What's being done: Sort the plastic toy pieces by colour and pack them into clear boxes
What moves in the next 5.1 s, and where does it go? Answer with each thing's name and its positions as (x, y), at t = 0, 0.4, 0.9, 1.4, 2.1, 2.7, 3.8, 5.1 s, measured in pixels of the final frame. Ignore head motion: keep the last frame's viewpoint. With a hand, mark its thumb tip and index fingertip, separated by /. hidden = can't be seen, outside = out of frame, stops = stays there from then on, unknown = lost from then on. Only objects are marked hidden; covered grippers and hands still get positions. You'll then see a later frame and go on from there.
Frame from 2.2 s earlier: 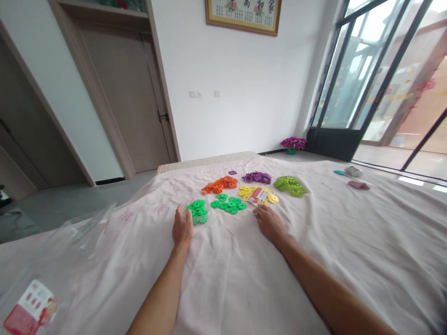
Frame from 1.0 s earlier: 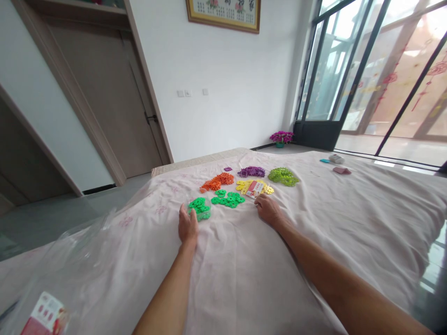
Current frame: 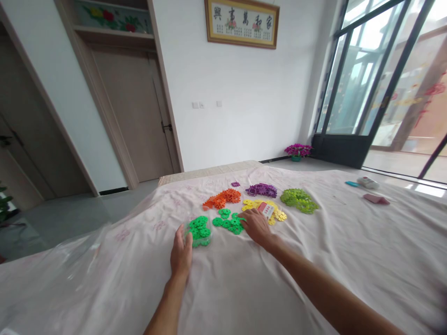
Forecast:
green plastic snowflake piece: (224, 213) (224, 213) (221, 213) (221, 213) (220, 213) (212, 204) hidden hidden
right hand: (241, 220)/(239, 221) (224, 211)/(227, 209) (222, 217)/(224, 211) (223, 216)/(222, 209) (223, 217)/(221, 210) (209, 208)/(212, 206) (225, 218)/(226, 213) (209, 212)/(205, 213)

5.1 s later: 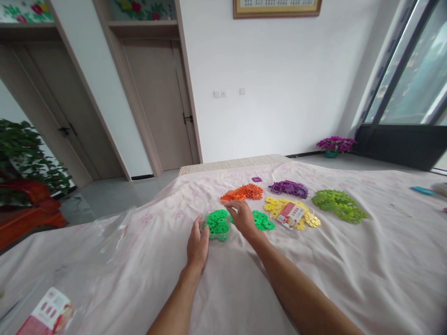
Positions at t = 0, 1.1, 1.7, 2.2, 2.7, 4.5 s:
green plastic snowflake piece: hidden (233, 216) (234, 214) (235, 209) (225, 208) hidden
left hand: (206, 225)/(202, 216) (197, 227)/(192, 216) (198, 227)/(194, 217) (199, 227)/(196, 217) (202, 226)/(199, 216) (203, 227)/(201, 217)
right hand: (228, 208)/(224, 207) (232, 220)/(233, 214) (233, 218)/(236, 214) (234, 210)/(239, 213) (224, 208)/(226, 213) unknown

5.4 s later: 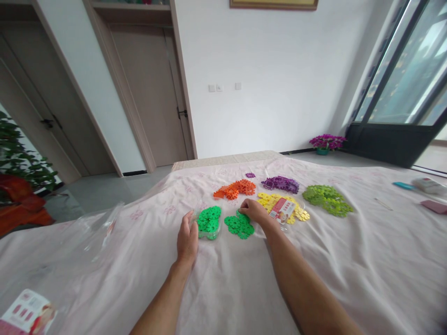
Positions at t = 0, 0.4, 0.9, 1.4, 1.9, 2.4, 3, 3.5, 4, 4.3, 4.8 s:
green plastic snowflake piece: (241, 213) (239, 205) (211, 212) hidden hidden hidden hidden hidden hidden hidden hidden
green plastic snowflake piece: hidden hidden hidden hidden (243, 219) (240, 207) (217, 211) hidden hidden hidden hidden
green plastic snowflake piece: hidden hidden hidden hidden hidden hidden hidden hidden (233, 220) (233, 208) (214, 208)
right hand: (240, 211)/(243, 211) (240, 202)/(242, 203) (214, 210)/(212, 210) (239, 213)/(238, 208) (246, 222)/(245, 215) (244, 207)/(243, 206) (219, 210)/(216, 210) (229, 218)/(228, 211) (234, 228)/(232, 215) (232, 212)/(232, 211) (216, 210)/(212, 207)

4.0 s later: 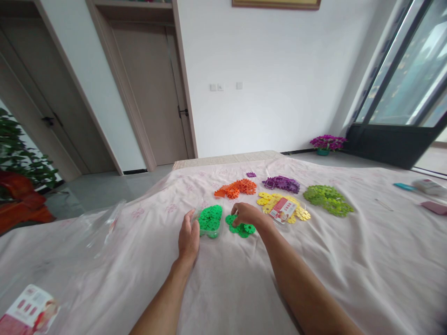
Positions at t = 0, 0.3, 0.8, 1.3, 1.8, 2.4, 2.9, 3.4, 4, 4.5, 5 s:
green plastic snowflake piece: (235, 219) (234, 207) (215, 207) hidden hidden hidden hidden hidden hidden hidden hidden
green plastic snowflake piece: hidden hidden hidden (228, 218) (228, 217) (225, 200) hidden hidden hidden hidden hidden
green plastic snowflake piece: hidden hidden hidden hidden hidden hidden (234, 222) (232, 222) (230, 201) (216, 208) hidden
right hand: (235, 227)/(233, 214) (233, 211)/(233, 210) (218, 209)/(214, 205) (232, 216)/(233, 211) (231, 218)/(233, 213) (229, 197)/(231, 200) (231, 211)/(232, 206) (236, 228)/(235, 217) (230, 205)/(234, 201) (219, 209)/(217, 207) (250, 232)/(244, 216)

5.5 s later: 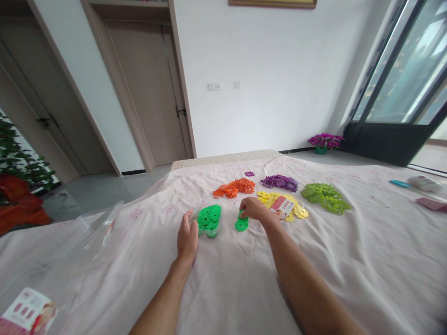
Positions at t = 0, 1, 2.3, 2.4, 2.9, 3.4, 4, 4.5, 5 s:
right hand: (243, 216)/(242, 211) (244, 232)/(239, 215) (228, 203)/(227, 199) (234, 207)/(234, 201) (242, 209)/(241, 205) (225, 203)/(223, 201) (271, 193)/(273, 185) (299, 203)/(298, 196) (292, 198)/(293, 201)

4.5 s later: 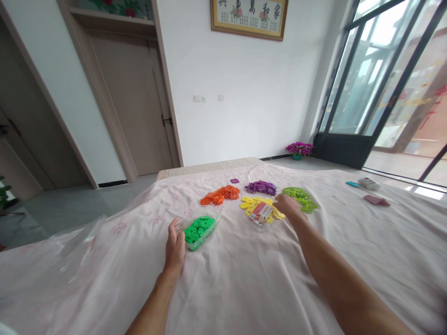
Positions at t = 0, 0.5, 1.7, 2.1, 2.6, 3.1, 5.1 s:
clear lid with red and white label: (261, 214) (256, 208) (194, 223) stops
left hand: (182, 230)/(178, 219) (182, 229)/(178, 218) (179, 226)/(177, 219) (179, 227)/(177, 221) (178, 226)/(176, 221) (180, 227)/(176, 219) (179, 226)/(178, 231)
right hand: (276, 205)/(275, 199) (270, 201)/(271, 204) (216, 211)/(216, 216) (212, 210)/(216, 217) (216, 206)/(214, 214) (213, 207)/(214, 215) (214, 212)/(214, 218)

